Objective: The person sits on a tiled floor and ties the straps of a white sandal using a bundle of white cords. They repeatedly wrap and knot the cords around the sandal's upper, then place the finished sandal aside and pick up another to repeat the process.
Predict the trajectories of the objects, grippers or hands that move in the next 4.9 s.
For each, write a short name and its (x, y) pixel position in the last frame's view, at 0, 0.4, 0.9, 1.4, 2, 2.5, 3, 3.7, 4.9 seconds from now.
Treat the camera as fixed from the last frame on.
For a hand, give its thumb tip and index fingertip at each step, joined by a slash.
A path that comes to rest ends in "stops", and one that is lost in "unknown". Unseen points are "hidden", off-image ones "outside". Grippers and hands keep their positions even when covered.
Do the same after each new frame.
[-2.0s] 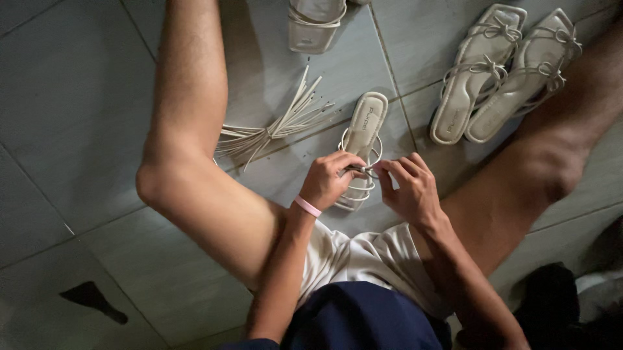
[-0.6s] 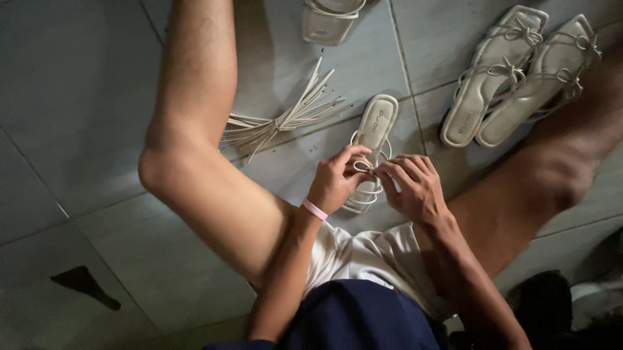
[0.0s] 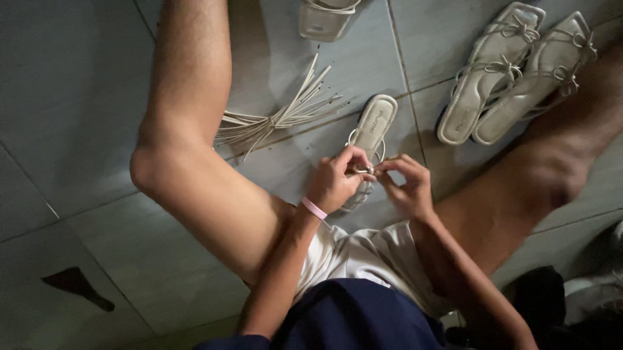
short white cord: (370, 171) (369, 172) (368, 174) (368, 172) (375, 181) (373, 179) (371, 180) (374, 182) (373, 186)
left hand: (372, 176)/(365, 160) (367, 178)/(365, 166) (368, 180)/(369, 171) (368, 179)/(365, 167) (364, 179)/(377, 174) (360, 175)/(363, 158) (362, 175)/(363, 159) (364, 182)/(370, 176) (357, 183)/(366, 178)
right hand: (381, 175)/(379, 168) (383, 175)/(385, 166) (380, 178)/(378, 171) (393, 176)/(393, 170) (383, 183)/(385, 175) (387, 183)/(390, 176) (379, 182)/(386, 177) (377, 181)/(382, 177) (388, 183)/(387, 179)

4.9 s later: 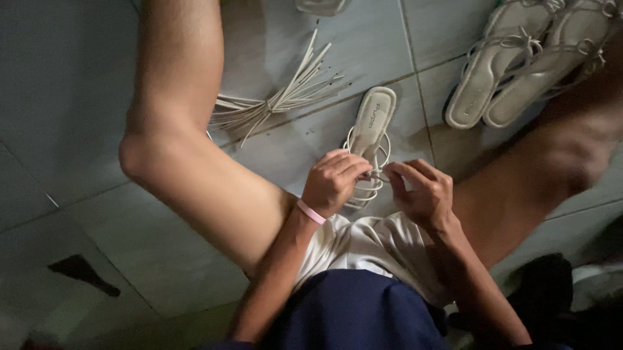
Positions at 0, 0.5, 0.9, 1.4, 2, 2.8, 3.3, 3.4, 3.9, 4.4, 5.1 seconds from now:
white strappy sandal: (369, 146) (372, 152) (369, 155) (372, 155) (369, 155) (370, 157) (374, 157) (373, 156) (376, 164) (376, 163) (370, 167)
short white cord: (375, 174) (376, 177) (373, 183) (373, 178) (374, 180) (371, 180) (372, 176) (373, 179) (372, 181) (370, 179) (364, 194)
left hand: (358, 172)/(367, 166) (356, 176)/(371, 169) (357, 180)/(370, 174) (360, 181)/(368, 175) (354, 181)/(368, 174) (357, 180)/(360, 164) (363, 179)/(368, 170) (363, 180)/(369, 174) (359, 180)/(365, 171) (360, 182)/(361, 170) (357, 193)/(366, 187)
right hand: (390, 171)/(389, 166) (386, 179)/(383, 173) (395, 186)/(382, 179) (392, 186)/(377, 159) (385, 183)/(384, 175) (385, 181)/(380, 174) (385, 181)/(384, 174) (388, 182)/(383, 176) (386, 189)/(384, 183) (380, 186)/(381, 177) (377, 194)/(375, 183)

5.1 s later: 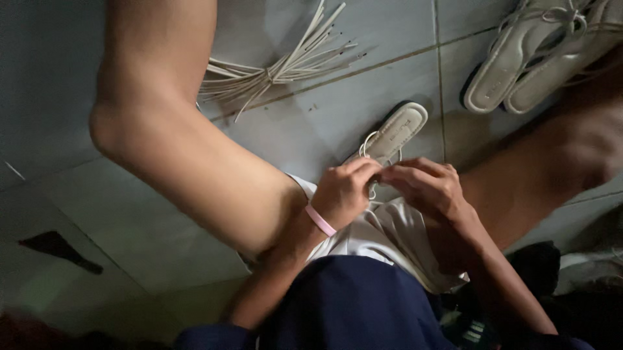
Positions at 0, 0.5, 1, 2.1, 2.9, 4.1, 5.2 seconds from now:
white strappy sandal: (383, 150) (382, 156) (383, 158) (384, 146) (413, 166) (374, 147) (371, 143)
short white cord: (375, 180) (385, 186) (385, 191) (381, 171) (383, 195) (364, 167) (370, 174)
left hand: (367, 178)/(377, 172) (368, 189)/(378, 179) (376, 202)/(389, 176) (376, 174)/(380, 163) (379, 201)/(378, 185) (351, 171)/(351, 161) (356, 179)/(354, 179)
right hand: (389, 180)/(388, 169) (400, 208)/(391, 194) (402, 203)/(395, 197) (406, 178)/(408, 169) (397, 236)/(400, 233) (386, 175)/(383, 157) (404, 173)/(412, 160)

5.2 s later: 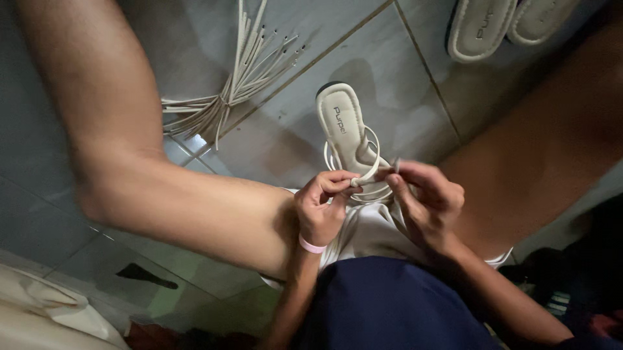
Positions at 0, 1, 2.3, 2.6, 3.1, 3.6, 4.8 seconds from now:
white strappy sandal: (351, 146) (354, 150) (356, 154) (360, 153) (362, 155) (354, 156) (355, 158)
short white cord: (357, 182) (360, 190) (367, 195) (370, 196) (372, 200) stops
left hand: (349, 184)/(345, 187) (351, 190)/(349, 191) (358, 197)/(355, 197) (361, 198)/(360, 199) (363, 203)/(362, 202) (363, 196)/(355, 185) (362, 203)/(360, 180)
right hand: (392, 176)/(395, 161) (383, 204)/(366, 185) (387, 204)/(372, 193) (386, 204)/(378, 190) (388, 204)/(383, 197) (388, 201)/(378, 193) (383, 201)/(380, 196)

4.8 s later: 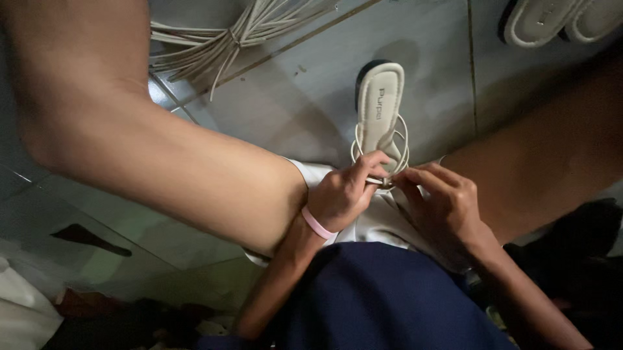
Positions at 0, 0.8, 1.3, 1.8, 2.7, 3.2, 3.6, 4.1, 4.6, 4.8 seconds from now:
white strappy sandal: (378, 131) (372, 131) (370, 133) (372, 131) (368, 137) (366, 135) (363, 132) (369, 130) stops
short white cord: (385, 181) (378, 176) (382, 181) (383, 179) (375, 183) (372, 178) (378, 177) (383, 180) (384, 168) (390, 158)
left hand: (375, 181)/(384, 155) (372, 179)/(376, 164) (371, 182)/(377, 173) (366, 180)/(378, 174) (367, 187)/(364, 186) (366, 184)/(359, 178) (375, 183)/(367, 159) (384, 181)/(382, 173) (367, 162)/(361, 155) (380, 166)/(373, 140)
right hand: (400, 182)/(400, 176) (392, 185)/(391, 177) (397, 184)/(395, 175) (395, 176)/(391, 172) (390, 187)/(388, 179) (401, 188)/(396, 177) (406, 186)/(406, 177) (395, 186)/(393, 180) (400, 176)/(397, 162) (401, 168)/(395, 158)

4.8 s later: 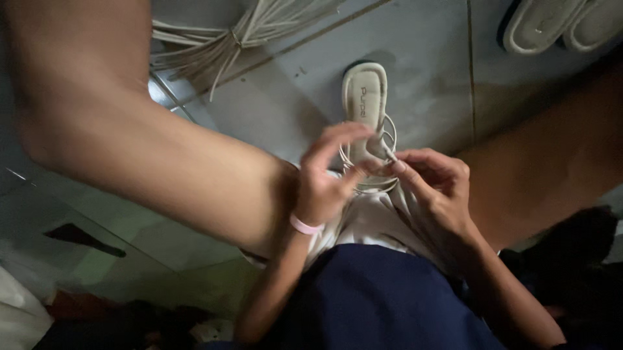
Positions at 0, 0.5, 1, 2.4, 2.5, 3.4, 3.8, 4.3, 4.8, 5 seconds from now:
white strappy sandal: (367, 130) (368, 91) outside outside outside (395, 54) (413, 66) (434, 83) (416, 113) (420, 113)
short white cord: (386, 156) (386, 125) (452, 2) (413, 38) (414, 47) (426, 101) (429, 98) (427, 98) (413, 122) (411, 129)
left hand: (377, 163)/(370, 136) (389, 125)/(386, 116) outside (381, 50)/(395, 22) (375, 45)/(401, 19) (408, 72)/(455, 64) (420, 96)/(434, 82) (412, 109)/(429, 86) (400, 129)/(412, 115) (400, 135)/(410, 118)
right hand: (397, 167)/(391, 156) (393, 133)/(392, 125) (453, 30)/(438, 26) outside (491, 8)/(478, 4) (463, 107)/(458, 101) (456, 106)/(466, 98) (440, 113)/(446, 102) (442, 150)/(429, 119) (433, 152)/(437, 111)

